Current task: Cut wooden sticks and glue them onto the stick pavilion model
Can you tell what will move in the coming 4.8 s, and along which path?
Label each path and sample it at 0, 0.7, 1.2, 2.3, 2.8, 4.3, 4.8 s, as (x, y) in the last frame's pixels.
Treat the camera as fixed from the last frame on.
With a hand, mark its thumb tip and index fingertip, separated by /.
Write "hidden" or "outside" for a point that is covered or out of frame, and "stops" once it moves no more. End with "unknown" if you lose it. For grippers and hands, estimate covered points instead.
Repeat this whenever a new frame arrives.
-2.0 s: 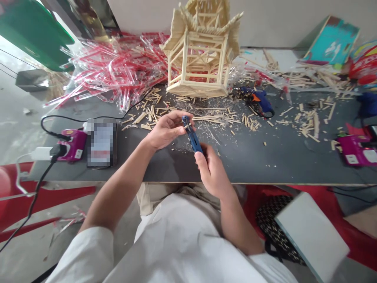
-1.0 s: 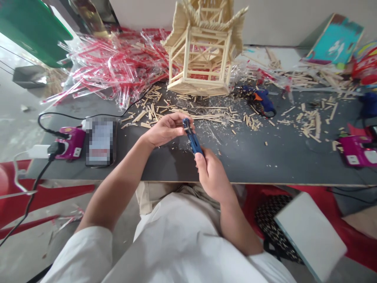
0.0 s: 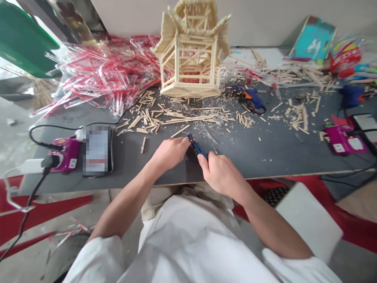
blue ratchet cutter: (197, 149) (199, 140) (200, 141) (197, 141) (197, 149) (213, 147) (213, 147)
left hand: (186, 146)/(185, 148) (189, 140)/(186, 146) (189, 141)/(185, 147) (185, 143)/(184, 146) (187, 150)/(184, 155) (162, 125)/(158, 133) (166, 127)/(162, 133)
right hand: (201, 155)/(207, 165) (204, 139)/(215, 156) (208, 146)/(218, 157) (204, 144)/(215, 154) (204, 151)/(217, 162) unknown

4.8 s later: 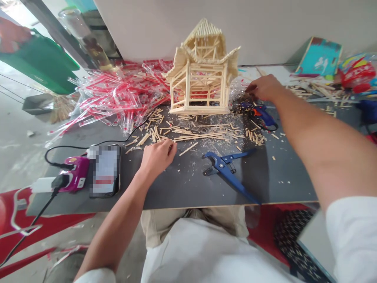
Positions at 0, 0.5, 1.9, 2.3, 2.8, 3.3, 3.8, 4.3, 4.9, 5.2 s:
medium-length wooden stick: (188, 149) (188, 149) (188, 149) (188, 149) (188, 149) (188, 149) (188, 149) (193, 151) (184, 134) (184, 139)
left hand: (174, 145)/(170, 151) (176, 146)/(171, 153) (172, 144)/(173, 141) (178, 140)/(178, 140) (176, 142)/(177, 142) (177, 138)/(180, 140) (178, 135)/(178, 133) (192, 149)/(189, 151) (183, 135)/(184, 133) (186, 135)/(182, 135)
right hand: (250, 92)/(255, 93) (251, 91)/(257, 97) (251, 126)/(252, 122) (223, 136)/(222, 136) (215, 140)/(213, 139) (214, 141)/(211, 140) (215, 140)/(214, 140) (215, 141)/(214, 141) (216, 140)/(216, 141) (219, 137)/(218, 137)

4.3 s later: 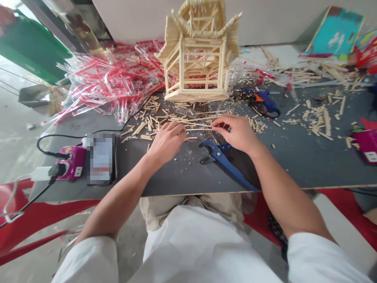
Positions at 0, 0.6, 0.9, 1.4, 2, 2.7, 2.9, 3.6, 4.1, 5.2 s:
medium-length wooden stick: (190, 139) (179, 120) (178, 124) (192, 142) stops
short wooden stick: hidden hidden hidden hidden hidden (182, 121) (182, 122) (195, 127) (196, 127) (196, 133)
left hand: (189, 137)/(187, 139) (178, 122)/(180, 120) (181, 121)/(177, 122) (188, 134)/(186, 135) (175, 126)/(177, 125) (184, 124)/(184, 126) (182, 124)/(183, 128) (197, 131)/(195, 129) (198, 129)/(199, 127) (200, 135)/(197, 135)
right hand: (213, 128)/(212, 129) (213, 128)/(213, 128) (217, 124)/(216, 124) (222, 120)/(221, 118) (223, 119)/(223, 116) (216, 123)/(213, 121) (213, 125)/(212, 122) (201, 130)/(198, 130) (203, 127)/(201, 129) (198, 137)/(201, 134)

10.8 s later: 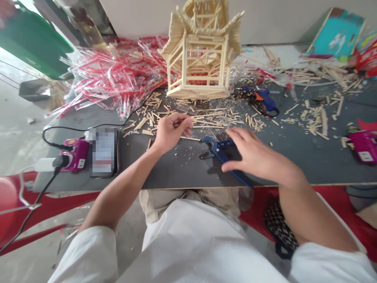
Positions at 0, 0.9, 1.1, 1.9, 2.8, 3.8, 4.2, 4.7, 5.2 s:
blue ratchet cutter: (220, 152) (204, 136) (201, 134) (200, 134) (199, 131) (214, 138) (237, 138) (249, 129) (248, 136)
short wooden stick: (190, 118) (193, 117) (193, 119) (192, 119) (193, 119) (190, 128) hidden hidden hidden
left hand: (192, 119)/(190, 122) (190, 120)/(189, 121) (190, 122)/(191, 122) (188, 121)/(190, 121) (189, 121)/(191, 121) (188, 131)/(187, 131) (189, 135)/(189, 136) (185, 126)/(188, 127) (187, 127)/(189, 128)
right hand: (220, 162)/(224, 129) (209, 145)/(210, 157) (206, 143)/(204, 153) (198, 145)/(200, 150) (197, 141)/(203, 152) (214, 150)/(219, 158) (235, 149)/(249, 142) (228, 140)/(232, 133) (198, 137)/(197, 139)

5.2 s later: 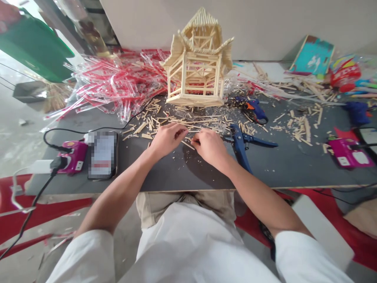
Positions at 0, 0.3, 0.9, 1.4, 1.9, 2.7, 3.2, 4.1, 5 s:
blue ratchet cutter: (240, 142) (240, 142) (240, 142) (240, 142) (240, 142) (240, 142) (240, 142) (240, 142) (207, 144)
left hand: (186, 131)/(187, 132) (185, 129)/(187, 130) (185, 129)/(187, 128) (187, 131)/(185, 129) (190, 130)/(189, 128) (190, 129)/(189, 129) (191, 130)/(188, 131) (187, 127)/(185, 130) (184, 124)/(184, 127)
right hand: (195, 141)/(194, 143) (194, 133)/(191, 135) (192, 128)/(188, 127) (188, 129)/(188, 127) (189, 126)/(190, 126) (188, 127)/(189, 127) (187, 129)/(188, 128) (223, 140)/(230, 127) (211, 145)/(211, 160)

